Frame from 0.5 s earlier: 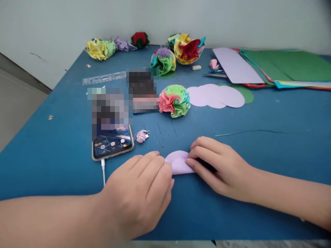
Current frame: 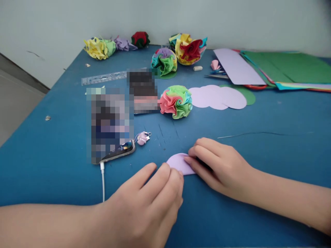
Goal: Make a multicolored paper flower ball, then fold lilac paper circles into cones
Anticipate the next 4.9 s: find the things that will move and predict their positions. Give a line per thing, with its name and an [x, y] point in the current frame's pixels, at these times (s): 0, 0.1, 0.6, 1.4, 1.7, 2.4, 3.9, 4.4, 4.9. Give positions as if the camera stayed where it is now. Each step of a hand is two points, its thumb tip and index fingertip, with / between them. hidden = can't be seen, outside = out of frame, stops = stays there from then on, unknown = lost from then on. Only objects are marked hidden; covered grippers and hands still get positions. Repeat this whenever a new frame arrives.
lilac paper circle: [180, 165] [181, 165] [179, 165] [189, 179] [184, 180] [178, 173] [182, 168] [179, 189] [172, 166]
left hand: [174, 203]/[182, 187] [176, 202]/[181, 187] [177, 208]/[175, 198] [170, 199]/[182, 185] [171, 204]/[182, 188] [174, 202]/[195, 184] [176, 194]/[167, 189] [179, 171]/[177, 163] [176, 158]/[173, 153]
right hand: [191, 159]/[192, 162] [191, 159]/[192, 162] [192, 163]/[190, 158] [224, 202]/[196, 185] [223, 214]/[193, 191] [190, 178]/[189, 173] [187, 175]/[177, 151] [201, 176]/[188, 173] [203, 179]/[190, 173]

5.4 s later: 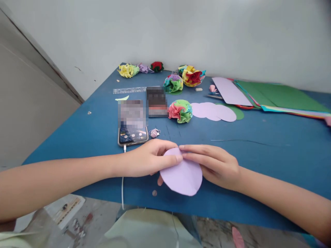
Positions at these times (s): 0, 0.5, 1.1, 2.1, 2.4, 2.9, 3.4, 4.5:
lilac paper circle: [181, 172] [179, 141] [187, 154] [183, 164] [182, 168] [184, 168] [187, 169] [186, 172]
left hand: [186, 159]/[183, 162] [180, 142]/[179, 145] [181, 150]/[179, 162] [183, 154]/[185, 160] [183, 159]/[184, 166] [186, 171]/[191, 153] [176, 166]/[190, 139] [182, 168]/[181, 176]
right hand: [197, 160]/[185, 155] [190, 153]/[185, 156] [194, 148]/[186, 150] [194, 166]/[187, 153] [199, 175]/[187, 161] [195, 177]/[186, 164] [202, 171]/[187, 156] [191, 169]/[189, 170]

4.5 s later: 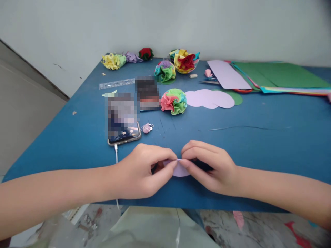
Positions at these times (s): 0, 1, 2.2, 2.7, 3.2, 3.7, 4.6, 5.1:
lilac paper circle: [180, 168] [179, 155] [183, 157] [184, 153] [182, 146] [182, 145] stops
left hand: [175, 165]/[176, 172] [169, 154]/[170, 151] [178, 157]/[188, 166] [178, 159]/[181, 164] [113, 116]/[122, 121] [107, 110]/[120, 114] [131, 96]/[147, 98] [131, 100]/[144, 101]
right hand: [186, 164]/[184, 166] [189, 153]/[204, 165] [187, 168]/[181, 162] [187, 159]/[178, 144] [188, 142]/[190, 145] [188, 140]/[188, 143] [189, 139]/[186, 140] [188, 139]/[186, 141]

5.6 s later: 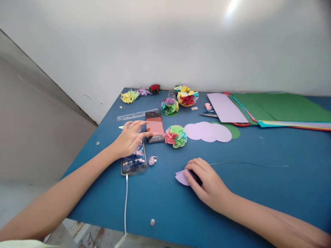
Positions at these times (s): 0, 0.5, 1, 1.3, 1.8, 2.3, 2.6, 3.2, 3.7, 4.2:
left hand: [142, 136]/[152, 135] [140, 136]/[152, 133] [131, 133]/[141, 137] [125, 136]/[127, 147] [127, 140]/[131, 145] [127, 140]/[129, 149] [128, 141]/[130, 148] [129, 140]/[128, 147] [129, 141]/[132, 148] [130, 141]/[133, 147]

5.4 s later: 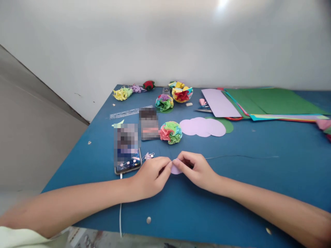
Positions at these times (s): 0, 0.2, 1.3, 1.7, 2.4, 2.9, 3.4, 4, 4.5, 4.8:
lilac paper circle: [176, 167] [177, 167] [173, 178] [172, 168] [173, 167] [174, 171] [176, 174] [175, 182] stops
left hand: [172, 166]/[168, 176] [170, 166]/[163, 176] [171, 179]/[169, 181] [170, 169]/[177, 171] [176, 175]/[177, 178] [174, 172]/[174, 177] [176, 179]/[174, 187] [174, 182]/[169, 193] [172, 182]/[170, 189] [171, 180]/[172, 188]
right hand: [175, 162]/[181, 169] [176, 162]/[186, 171] [176, 174]/[185, 182] [181, 170]/[180, 170] [174, 186]/[172, 174] [180, 170]/[179, 174] [178, 175]/[177, 175] [176, 178]/[177, 180] [175, 181]/[177, 186] [177, 178]/[176, 181]

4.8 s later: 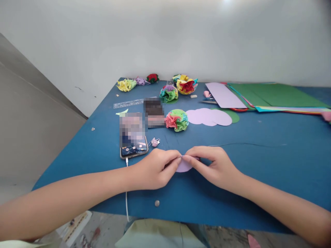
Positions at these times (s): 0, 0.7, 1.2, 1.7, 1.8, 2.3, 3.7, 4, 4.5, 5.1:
lilac paper circle: [184, 165] [183, 163] [187, 161] [181, 154] [183, 151] [185, 151] [182, 159] [182, 160] [180, 159] [180, 157]
left hand: [180, 162]/[180, 170] [181, 159]/[172, 173] [183, 164]/[179, 176] [185, 157]/[186, 162] [183, 156]/[186, 160] [183, 158]/[186, 164] [182, 158]/[176, 170] [183, 162]/[177, 170] [181, 161]/[176, 170] [178, 161]/[170, 171]
right hand: [186, 159]/[185, 164] [188, 157]/[183, 154] [193, 158]/[187, 156] [188, 169]/[180, 154] [191, 160]/[187, 142] [185, 156]/[179, 156] [189, 160]/[183, 157] [186, 159]/[186, 165] [184, 159]/[185, 164] [182, 155]/[186, 166]

